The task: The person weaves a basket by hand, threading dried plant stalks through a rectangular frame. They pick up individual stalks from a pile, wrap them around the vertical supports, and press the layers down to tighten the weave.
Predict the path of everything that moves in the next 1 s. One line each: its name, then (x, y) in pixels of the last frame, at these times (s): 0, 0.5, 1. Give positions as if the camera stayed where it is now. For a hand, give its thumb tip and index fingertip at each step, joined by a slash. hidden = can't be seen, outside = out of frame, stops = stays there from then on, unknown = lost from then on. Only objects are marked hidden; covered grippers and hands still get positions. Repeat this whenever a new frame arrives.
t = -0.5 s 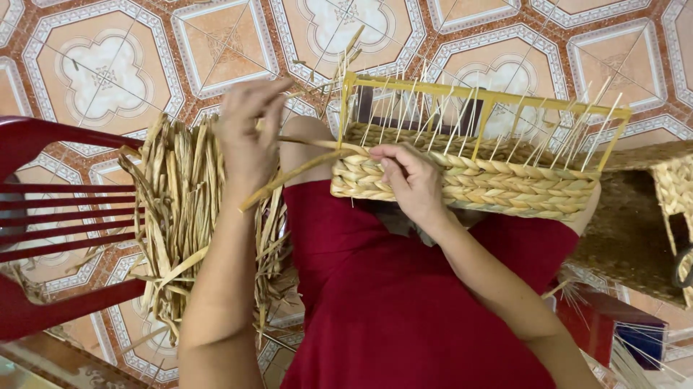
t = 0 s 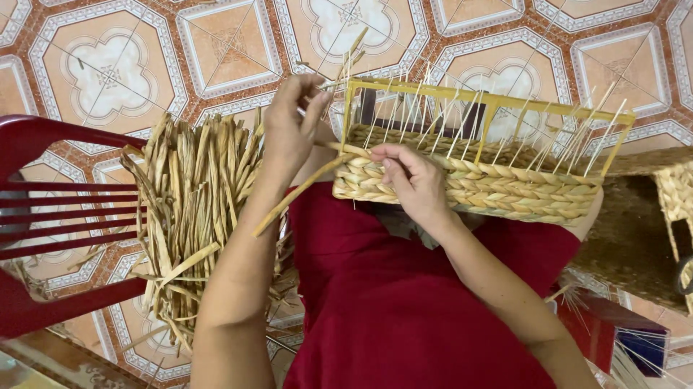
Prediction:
dried weaving stalk: (299, 191) (300, 186) (333, 153)
left hand: (333, 99)/(326, 83) (321, 157)/(313, 140) (329, 154)/(328, 145)
right hand: (386, 160)/(376, 151) (361, 148)/(353, 126) (358, 151)/(350, 127)

